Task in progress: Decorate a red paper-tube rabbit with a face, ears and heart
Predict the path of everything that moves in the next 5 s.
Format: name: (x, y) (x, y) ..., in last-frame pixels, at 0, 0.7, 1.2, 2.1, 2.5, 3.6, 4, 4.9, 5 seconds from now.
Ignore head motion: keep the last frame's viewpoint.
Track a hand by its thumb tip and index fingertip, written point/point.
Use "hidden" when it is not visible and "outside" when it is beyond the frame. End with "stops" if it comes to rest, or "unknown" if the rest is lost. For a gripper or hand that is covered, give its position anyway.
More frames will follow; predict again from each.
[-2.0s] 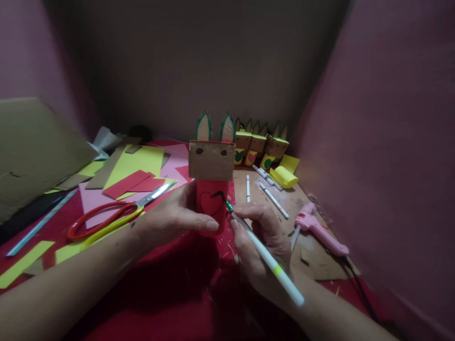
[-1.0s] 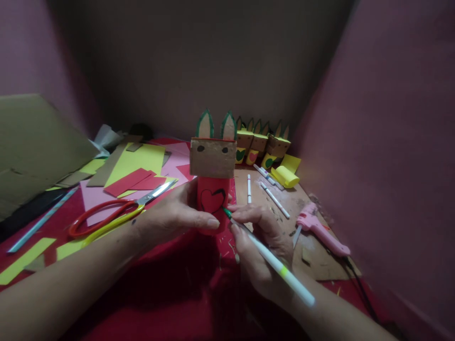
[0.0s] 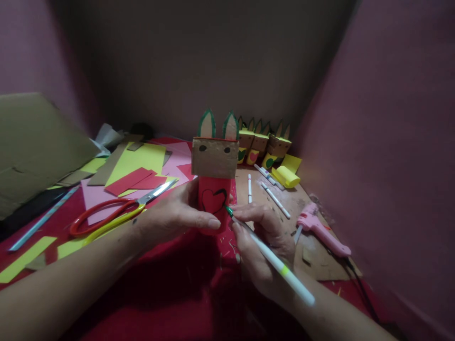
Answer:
white marker with green tip: (270, 255) (268, 253) (268, 250) (266, 250) (269, 253) (266, 251) (266, 251) (259, 252) (261, 253)

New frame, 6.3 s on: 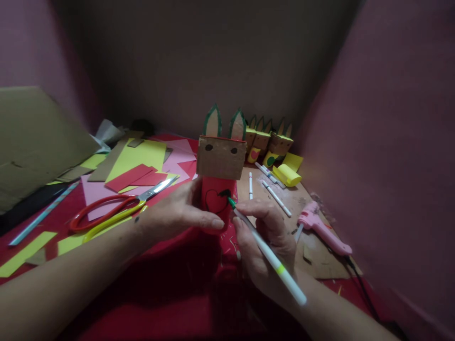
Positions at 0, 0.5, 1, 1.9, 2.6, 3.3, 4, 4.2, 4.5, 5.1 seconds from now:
right hand: (235, 222)/(236, 213) (231, 224)/(231, 215) (229, 224)/(227, 218) (237, 223)/(236, 214) (233, 225)/(232, 218) (237, 222)/(235, 215) stops

